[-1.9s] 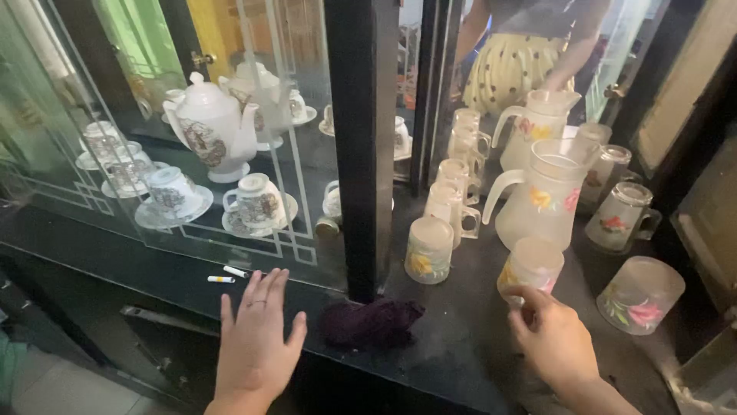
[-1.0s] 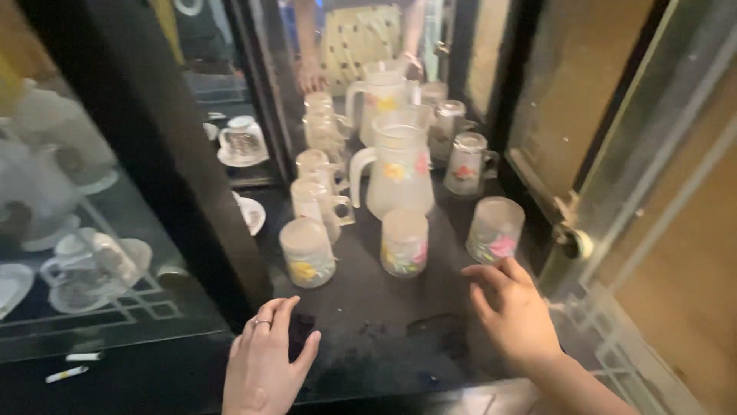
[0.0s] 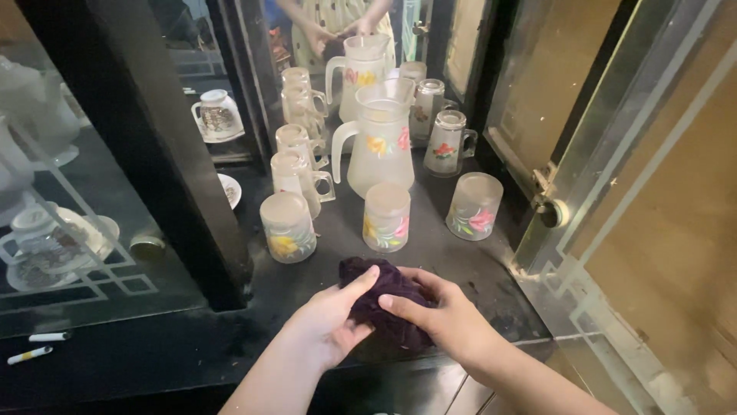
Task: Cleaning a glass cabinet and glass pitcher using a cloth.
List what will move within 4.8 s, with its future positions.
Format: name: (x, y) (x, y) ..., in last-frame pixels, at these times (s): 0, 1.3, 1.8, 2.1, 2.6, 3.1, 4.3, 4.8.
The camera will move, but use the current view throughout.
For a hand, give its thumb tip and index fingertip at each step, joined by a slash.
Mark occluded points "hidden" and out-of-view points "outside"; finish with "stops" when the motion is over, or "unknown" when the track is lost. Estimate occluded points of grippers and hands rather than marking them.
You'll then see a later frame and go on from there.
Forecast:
dark purple cloth: (386, 300) (422, 296) (465, 254) (461, 270) stops
frosted tumbler with flower print: (288, 227) (288, 227) (288, 227) (288, 227) (288, 227) (306, 208) (141, 338) (82, 368)
frosted tumbler with flower print: (386, 217) (386, 217) (386, 217) (386, 217) (401, 201) (394, 205) (279, 303) (186, 344)
left hand: (369, 270)/(379, 276) (391, 269)/(400, 270) (411, 285)/(403, 268) (388, 232)/(358, 197) (336, 208)/(314, 171) (327, 222)/(284, 198) (191, 332)/(105, 324) (138, 353)/(42, 363)
right hand: (388, 300)/(385, 277) (462, 264)/(440, 264) (471, 230)/(477, 212) (467, 272)/(473, 255) (396, 215)/(404, 168) (383, 221)/(410, 182) (274, 324)/(287, 262) (172, 375)/(193, 301)

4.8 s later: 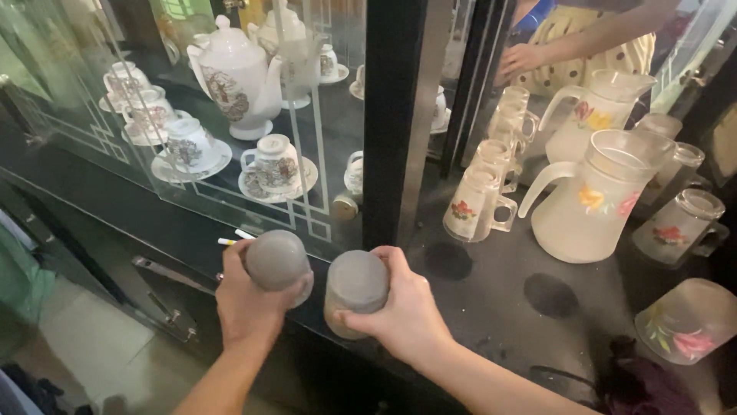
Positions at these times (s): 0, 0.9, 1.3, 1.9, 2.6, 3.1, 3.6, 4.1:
frosted tumbler with flower print: (279, 266) (253, 242) (255, 238) (255, 233) (253, 226) stops
frosted tumbler with flower print: (355, 293) (333, 270) (321, 265) (312, 265) (312, 263) (309, 267) (299, 261) (296, 242)
left hand: (309, 275)/(250, 245) (282, 249)/(227, 225) (283, 246)/(231, 219) (268, 263)/(229, 241) (313, 294)/(282, 260) (321, 299)/(285, 263) (318, 287)/(266, 260) (499, 272)/(494, 250)
right hand: (339, 313)/(370, 258) (319, 289)/(346, 234) (310, 283)/(336, 232) (301, 288)/(325, 229) (303, 286)/(321, 227) (303, 288)/(320, 225) (357, 289)/(361, 272) (570, 277)/(578, 269)

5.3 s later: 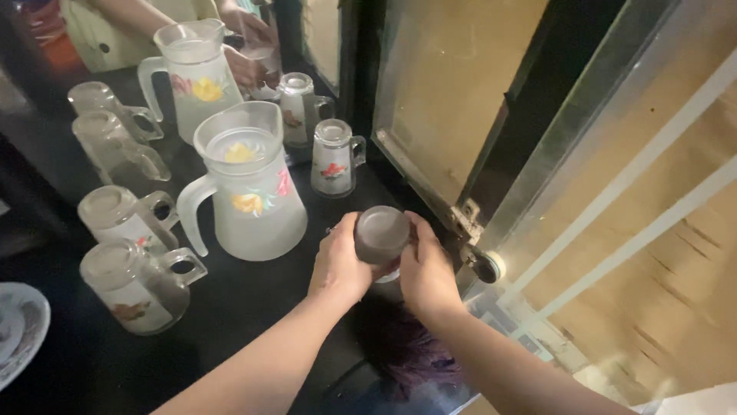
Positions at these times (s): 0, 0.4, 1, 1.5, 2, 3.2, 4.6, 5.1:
frosted tumbler with pink flower: (381, 240) (330, 268) outside outside outside outside outside outside
left hand: (399, 263)/(365, 221) (344, 298)/(291, 257) outside outside outside outside outside outside
right hand: (410, 246)/(410, 214) (362, 260)/(348, 247) outside outside outside outside outside outside

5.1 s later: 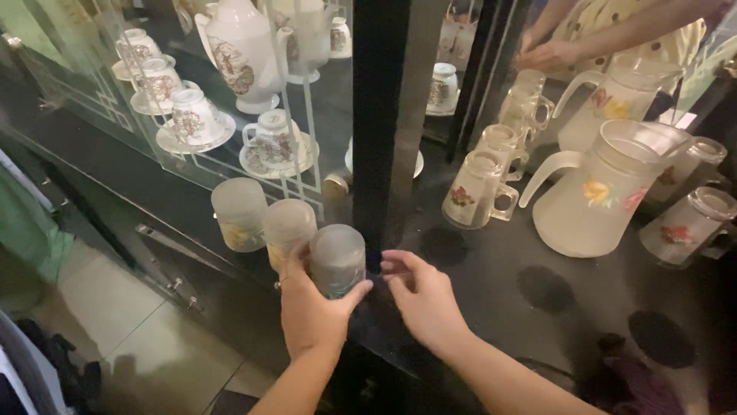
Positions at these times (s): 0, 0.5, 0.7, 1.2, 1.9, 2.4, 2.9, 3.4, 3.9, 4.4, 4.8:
clear glass mug with red flower: (473, 189) (473, 189) (473, 189) (485, 185) (483, 213) (470, 248) (420, 288) (313, 368) (174, 332) (135, 219) (128, 219)
left hand: (368, 283)/(305, 241) (453, 236)/(435, 201) (481, 193)/(463, 159) (504, 196)/(481, 152) (506, 227)/(489, 181) (495, 275)/(463, 215) (451, 325)/(404, 259) (344, 395)/(291, 342) (202, 328)/(133, 311) (153, 221)/(117, 191) (140, 221)/(117, 189)
right hand: (393, 279)/(386, 256) (469, 239)/(471, 218) (506, 219)/(516, 193) (516, 212)/(527, 179) (524, 224)/(519, 221) (509, 240)/(495, 248) (463, 270)/(464, 293) (357, 324)/(372, 342) (268, 336)/(260, 298) (268, 288)/(261, 284) (225, 261)/(216, 256)

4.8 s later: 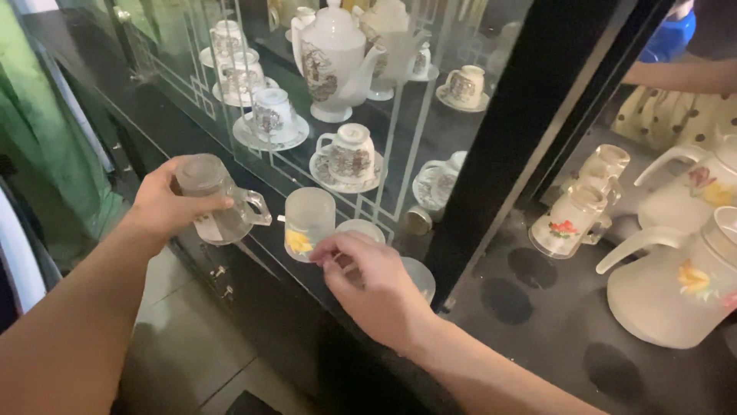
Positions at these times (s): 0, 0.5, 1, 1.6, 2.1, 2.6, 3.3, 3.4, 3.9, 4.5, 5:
clear glass mug with red flower: (214, 199) (209, 183) (226, 179) (241, 182) (253, 186) (254, 184) (264, 184) stops
left hand: (227, 204)/(211, 169) (226, 182)/(195, 160) (249, 170)/(203, 155) (264, 163)/(212, 164) (270, 152)/(242, 182) (241, 159)/(244, 187) (431, 200)/(435, 214) (573, 248)/(569, 239) (622, 248)/(599, 238) (573, 220)/(549, 208) (604, 242)/(597, 234)
right hand: (325, 265)/(316, 258) (333, 256)/(319, 250) (350, 242)/(338, 237) (356, 244)/(346, 242) (359, 250)/(348, 246) (379, 254)/(368, 250) (578, 268)/(557, 267) (612, 267)/(586, 262) (598, 222)/(608, 205) (553, 216)/(587, 169) (562, 220)/(584, 193)

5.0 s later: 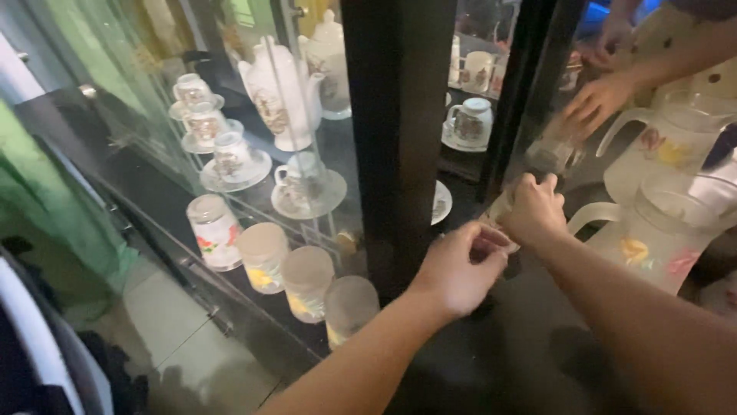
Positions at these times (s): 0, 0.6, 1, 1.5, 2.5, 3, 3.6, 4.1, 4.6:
clear glass mug with red flower: (507, 217) (531, 276) (479, 374) outside outside outside outside outside outside
left hand: (505, 255)/(505, 245) (467, 337)/(476, 306) outside/(461, 326) outside outside outside outside outside outside
right hand: (503, 223)/(522, 192) (522, 279)/(570, 225) (479, 369)/(487, 306) outside/(321, 402) outside outside outside outside outside

